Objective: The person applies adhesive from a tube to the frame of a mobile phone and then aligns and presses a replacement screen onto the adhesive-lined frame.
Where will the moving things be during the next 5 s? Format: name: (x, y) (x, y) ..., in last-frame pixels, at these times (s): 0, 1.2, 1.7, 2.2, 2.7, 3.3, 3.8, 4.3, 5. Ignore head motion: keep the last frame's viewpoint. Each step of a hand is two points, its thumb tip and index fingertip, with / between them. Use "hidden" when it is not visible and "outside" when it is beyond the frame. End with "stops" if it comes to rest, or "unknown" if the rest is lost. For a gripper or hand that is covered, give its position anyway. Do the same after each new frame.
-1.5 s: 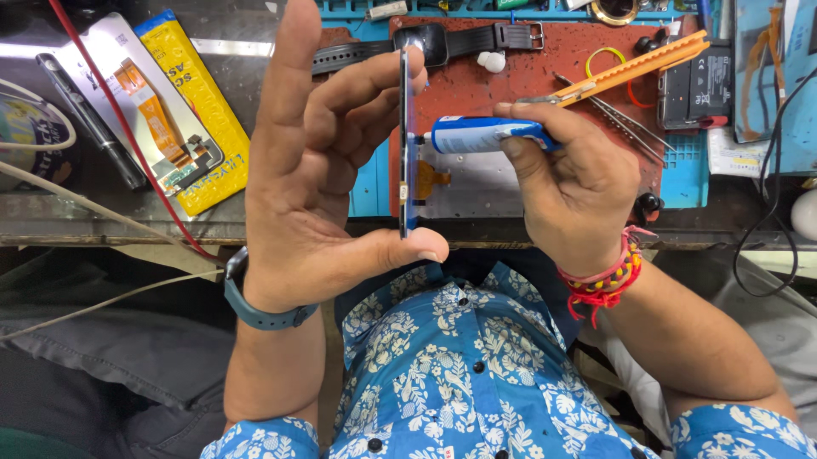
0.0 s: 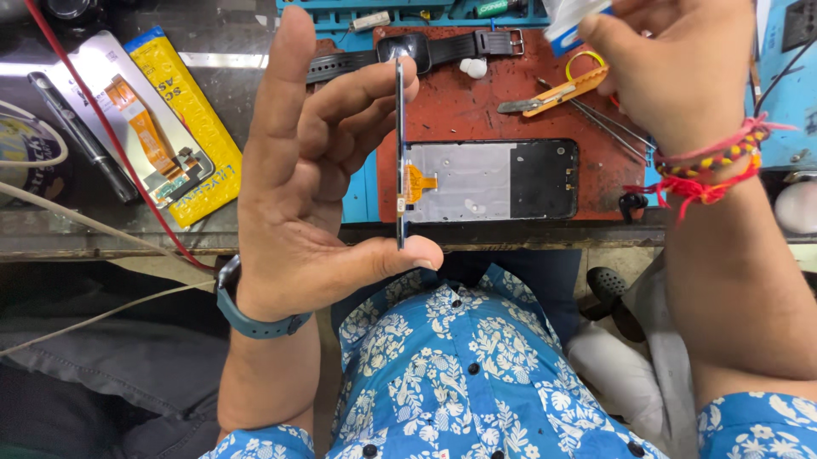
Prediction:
black replacement screen: (401, 153) (530, 181) (535, 184) (514, 176) (516, 173) (507, 176) (504, 176) (493, 175) (491, 173)
left hand: (438, 254)/(300, 23) (584, 204)/(611, 77) (557, 235)/(600, 62) (393, 177)/(343, 104) (419, 174)/(356, 87) (415, 173)/(344, 75) (410, 171)/(371, 74) (372, 200)/(381, 158) (370, 223)/(405, 179)
right hand: (594, 28)/(612, 16) (599, 243)/(605, 80) (591, 234)/(600, 104) (573, 221)/(570, 109) (566, 221)/(560, 126) (551, 230)/(545, 140) (548, 227)/(534, 159) (545, 226)/(526, 162) (540, 235)/(519, 163)

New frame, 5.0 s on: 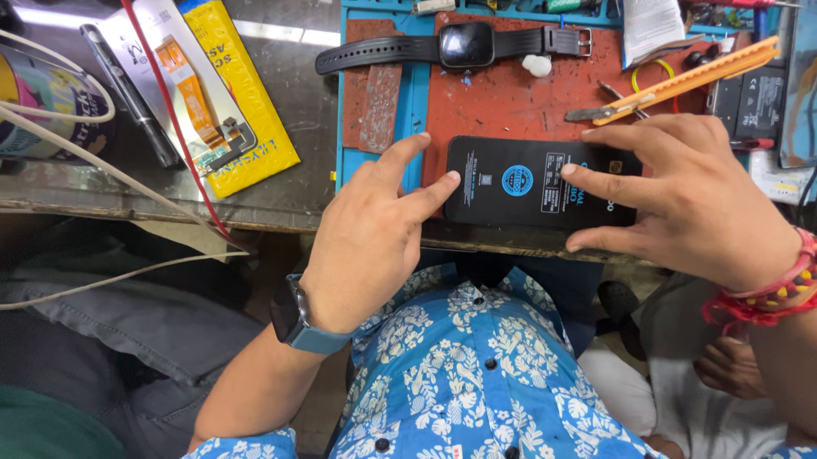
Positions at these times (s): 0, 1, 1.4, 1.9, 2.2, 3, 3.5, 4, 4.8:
black replacement screen: (541, 182) (542, 184) (541, 184) (540, 184) (542, 191) hidden hidden hidden (720, 250)
purple phone body with orange printed back: hidden hidden hidden hidden hidden (596, 232) (675, 261) (706, 253) (739, 241)
left hand: (411, 217)/(454, 179) (417, 224)/(453, 181) (417, 222)/(452, 179) (429, 223)/(455, 180) (466, 204)/(458, 179) (539, 272)/(554, 247) (670, 321)/(667, 247) (676, 302)/(706, 255) (699, 281)/(734, 214)
right hand: (580, 251)/(570, 175) (583, 251)/(572, 180) (577, 252)/(568, 178) (575, 222)/(568, 177) (573, 223)/(580, 146) (616, 230)/(641, 206) (723, 342)/(751, 258) (745, 319)/(758, 260) (814, 268)/(806, 212)

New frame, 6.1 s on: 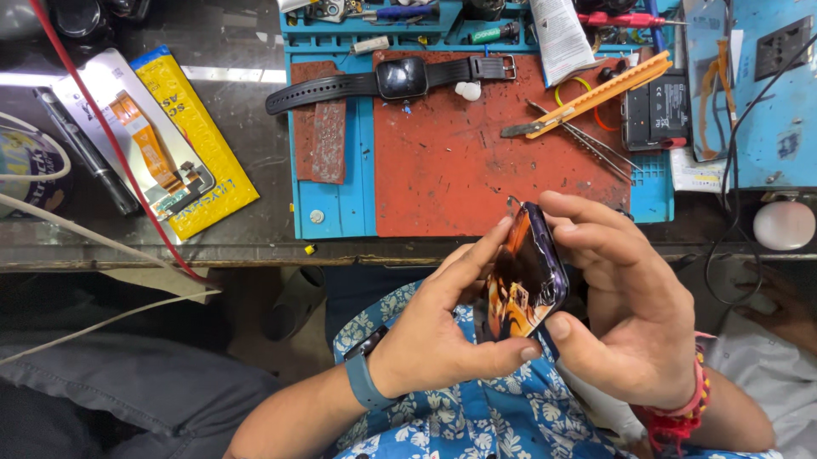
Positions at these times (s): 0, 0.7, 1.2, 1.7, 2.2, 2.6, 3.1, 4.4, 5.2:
black replacement screen: hidden hidden (482, 274) (489, 269) (498, 283) (489, 317) (497, 302) (504, 281) (496, 286)
purple phone body with orange printed back: (523, 275) (519, 277) (463, 265) (471, 265) (481, 278) (463, 319) (458, 307) (484, 273) (483, 278)
left hand: (529, 358)/(511, 217) (523, 352)/(500, 220) (482, 310)/(446, 192) (492, 320)/(443, 192) (497, 372)/(462, 218) (495, 405)/(437, 247) (490, 392)/(441, 220) (437, 320)/(440, 234) (420, 314)/(437, 242)
right hand: (553, 315)/(567, 227) (540, 328)/(567, 234) (493, 391)/(499, 296) (504, 374)/(502, 296) (505, 387)/(510, 274) (513, 370)/(513, 257) (526, 360)/(517, 245) (511, 311)/(569, 251) (502, 322)/(559, 263)

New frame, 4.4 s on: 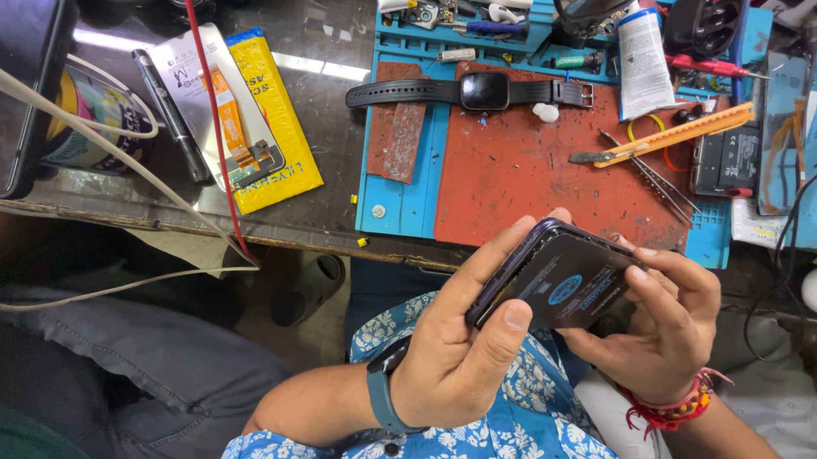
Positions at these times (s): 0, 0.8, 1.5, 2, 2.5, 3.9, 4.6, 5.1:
black replacement screen: (572, 288) (562, 292) (563, 293) (562, 295) (550, 299) (527, 275) (548, 284) (531, 290)
purple phone body with orange printed back: (551, 278) (550, 283) (551, 286) (551, 287) (548, 285) (528, 268) (549, 273) (533, 281)
left hand: (521, 314)/(526, 232) (502, 306)/(521, 240) (510, 299)/(526, 238) (513, 298)/(528, 241) (473, 315)/(495, 250) (452, 275)/(449, 227) (469, 293)/(461, 241) (455, 281)/(447, 224)
right hand: (559, 321)/(634, 269) (548, 330)/(622, 279) (547, 335)/(622, 284) (551, 339)/(627, 286) (639, 314)/(648, 250) (611, 306)/(602, 248) (630, 315)/(641, 249) (634, 336)/(610, 284)

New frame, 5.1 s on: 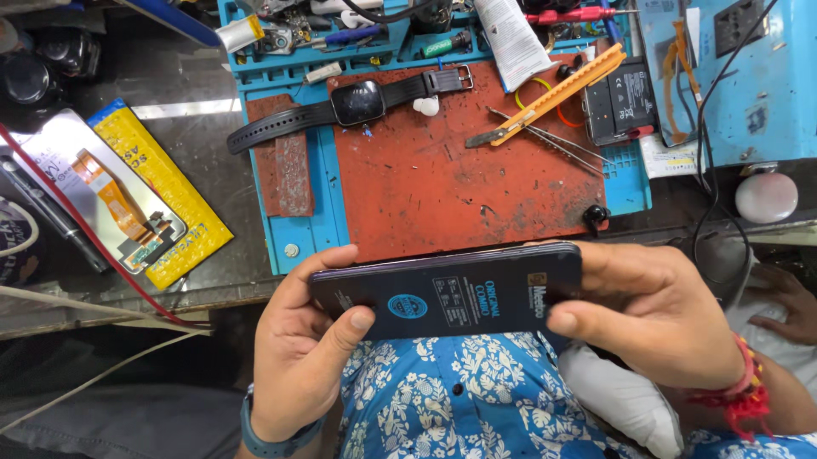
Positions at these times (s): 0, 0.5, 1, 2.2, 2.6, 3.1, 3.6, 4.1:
black replacement screen: (447, 297) (451, 304) (450, 300) (500, 349) (503, 347) (506, 336) (499, 318) (499, 315)
purple phone body with orange printed back: (447, 287) (451, 294) (449, 292) (500, 344) (503, 341) (506, 331) (497, 310) (496, 306)
left hand: (366, 311)/(349, 251) (366, 321)/(351, 253) (360, 315)/(352, 250) (469, 399)/(499, 351) (484, 362)/(507, 326) (490, 360)/(505, 320) (489, 346)/(494, 309) (490, 346)/(494, 300)
right hand: (558, 319)/(528, 267) (579, 338)/(537, 274) (578, 330)/(534, 269) (552, 305)/(539, 254) (544, 314)/(536, 253) (546, 314)/(544, 249) (554, 287)/(549, 248) (537, 305)/(552, 270)

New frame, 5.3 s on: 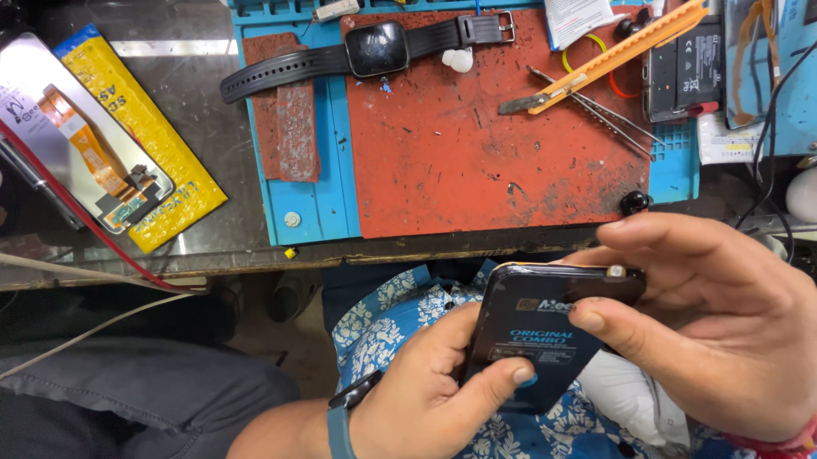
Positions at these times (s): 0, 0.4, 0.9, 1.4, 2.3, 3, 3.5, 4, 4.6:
black replacement screen: (540, 342) (458, 297) (490, 309) (496, 321) hidden hidden hidden hidden hidden
purple phone body with orange printed back: (539, 334) (463, 289) (492, 297) (497, 312) (519, 213) (500, 204) (526, 247) (543, 254) (552, 266)
left hand: (518, 374)/(533, 309) (477, 331)/(472, 265) (414, 332)/(405, 279) (436, 333)/(427, 303) (446, 231)/(475, 193) (491, 230)/(508, 188) (504, 260)/(525, 224) (494, 251)/(518, 225) (514, 266)/(542, 246)
right hand: (601, 315)/(608, 232) (556, 346)/(561, 235) (586, 315)/(602, 260) (590, 333)/(609, 274) (601, 253)/(600, 214) (565, 235)/(584, 203) (587, 276)/(594, 233) (567, 284)/(601, 214) (570, 296)/(604, 231)

